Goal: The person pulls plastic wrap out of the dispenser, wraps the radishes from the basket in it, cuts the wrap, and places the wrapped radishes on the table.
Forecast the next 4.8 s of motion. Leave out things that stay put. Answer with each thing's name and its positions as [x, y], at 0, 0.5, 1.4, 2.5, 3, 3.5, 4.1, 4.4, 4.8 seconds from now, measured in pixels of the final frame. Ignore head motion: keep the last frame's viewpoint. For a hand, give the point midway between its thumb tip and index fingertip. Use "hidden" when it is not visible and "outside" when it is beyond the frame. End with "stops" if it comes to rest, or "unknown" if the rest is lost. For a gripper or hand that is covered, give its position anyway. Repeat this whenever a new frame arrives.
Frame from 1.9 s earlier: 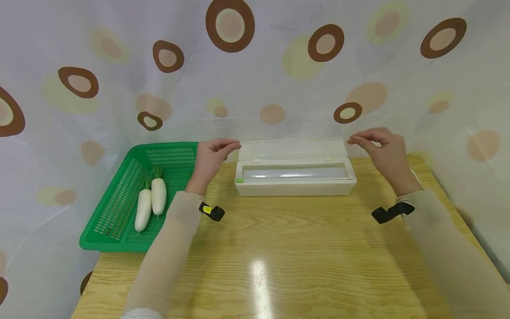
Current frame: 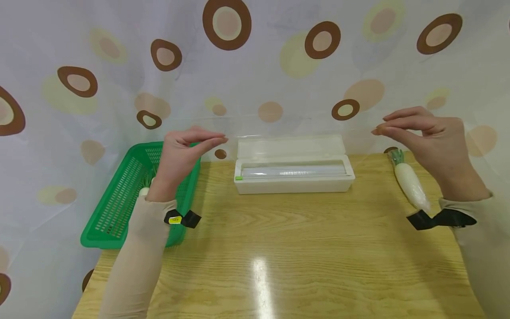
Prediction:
clear plastic wrap sheet: [297, 149] [300, 163] [300, 225] [299, 233] stops
left hand: [229, 139] [230, 166] [249, 274] [253, 281] [254, 279] [252, 284] [200, 174] [165, 161] [170, 182]
right hand: [384, 130] [392, 154] [370, 270] [356, 276] [354, 267] stops

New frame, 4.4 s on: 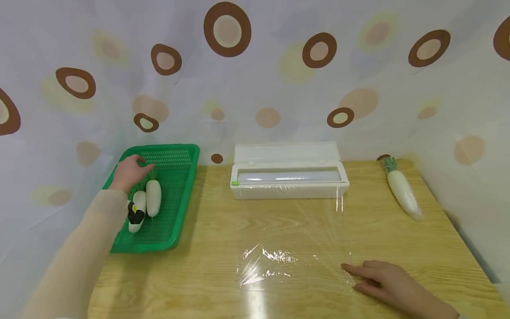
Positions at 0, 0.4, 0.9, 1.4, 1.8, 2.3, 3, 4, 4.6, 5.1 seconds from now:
white radish with green leaves: [153, 196] [153, 196] [160, 192] [158, 189] [149, 173] [223, 189] [306, 247] [299, 248] [296, 243] [296, 243]
left hand: [161, 164] [165, 185] [174, 182] [171, 177] [160, 162] [231, 186] [308, 246] [301, 244] [255, 275] [252, 280]
right hand: [349, 272] [350, 273] [350, 272] [349, 271] [350, 271] [350, 271] [349, 272] [351, 270] [355, 284] [355, 275]

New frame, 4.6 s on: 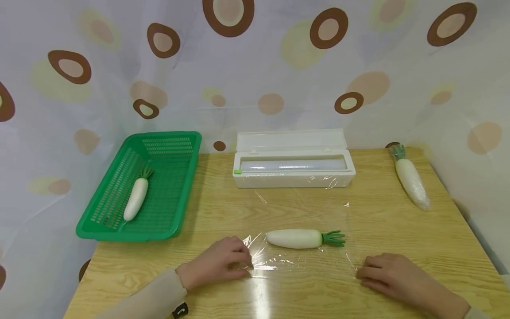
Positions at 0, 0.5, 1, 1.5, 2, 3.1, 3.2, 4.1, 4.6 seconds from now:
clear plastic wrap sheet: [296, 225] [297, 225] [298, 223] [298, 220] [297, 213] stops
left hand: [258, 265] [255, 270] [250, 268] [249, 249] [250, 223] [262, 225] [274, 229] [296, 234] [292, 228]
right hand: [360, 275] [360, 266] [357, 269] [364, 251] [359, 227] [347, 219] [337, 226] [314, 233] [315, 228]

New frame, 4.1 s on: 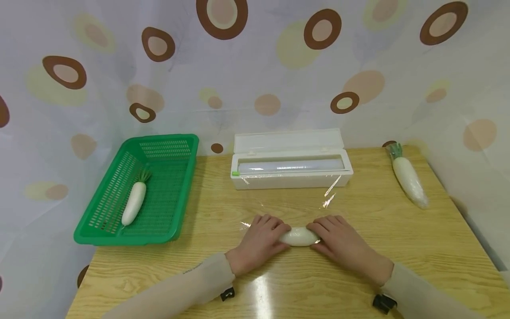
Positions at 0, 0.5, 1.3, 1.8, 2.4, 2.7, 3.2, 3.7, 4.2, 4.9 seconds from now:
white radish with green leaves: [299, 236] [298, 232] [296, 221] [296, 214] [295, 209] stops
clear plastic wrap sheet: [295, 214] [295, 212] [294, 206] [293, 202] stops
left hand: [295, 234] [291, 229] [287, 218] [285, 212] [282, 207] [280, 207] [279, 207] [254, 187] [249, 174] [246, 174]
right hand: [313, 234] [313, 228] [316, 217] [314, 211] [317, 206] [319, 207] [319, 205] [304, 189] [266, 174] [242, 174]

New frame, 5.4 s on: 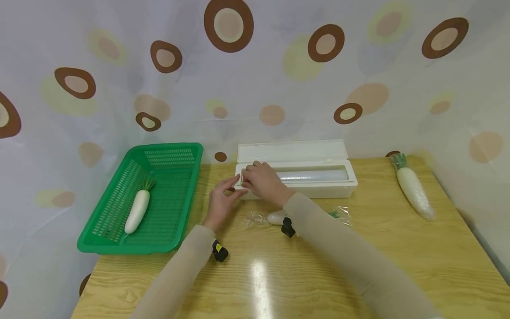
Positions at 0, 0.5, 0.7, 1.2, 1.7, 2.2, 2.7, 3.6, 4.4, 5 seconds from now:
white radish with green leaves: [278, 217] [278, 217] [278, 217] [278, 217] [278, 217] [278, 217] [278, 217] [299, 215] [297, 241] [295, 243]
clear plastic wrap sheet: [269, 212] [269, 212] [269, 212] [269, 212] [269, 212] [269, 212] [269, 212] [297, 209] [295, 228] [294, 236]
small green cutter slider: [244, 183] [272, 183] [299, 182] [347, 180] [351, 179] stops
left hand: [250, 181] [250, 181] [250, 182] [250, 182] [249, 181] [249, 181] [242, 177] [289, 209] [287, 233] [286, 241]
right hand: [251, 183] [278, 183] [303, 182] [351, 183] [355, 180] [356, 179] [347, 182] [316, 213] [317, 235] [316, 242]

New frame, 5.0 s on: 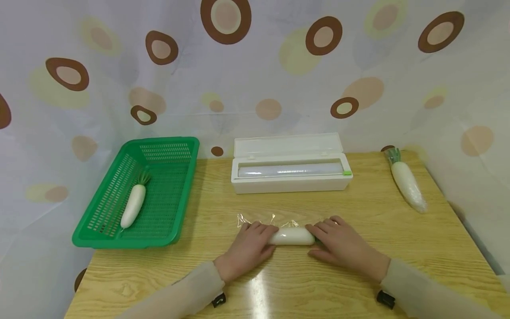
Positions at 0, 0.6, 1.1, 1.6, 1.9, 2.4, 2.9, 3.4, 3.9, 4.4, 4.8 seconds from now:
white radish with green leaves: [293, 236] [292, 228] [290, 221] [288, 217] [291, 227] [293, 232] [292, 221] [294, 232] [294, 231] [294, 226] [293, 219]
clear plastic wrap sheet: [291, 229] [291, 226] [290, 221] [288, 217] [290, 227] [293, 232] [291, 221] [293, 232] [293, 231] [293, 226] [292, 219]
left hand: [282, 235] [282, 227] [279, 218] [278, 216] [278, 223] [280, 227] [279, 218] [278, 230] [277, 227] [277, 222] [277, 220]
right hand: [312, 236] [311, 227] [309, 217] [308, 212] [311, 223] [312, 228] [312, 219] [315, 230] [314, 227] [315, 224] [314, 219]

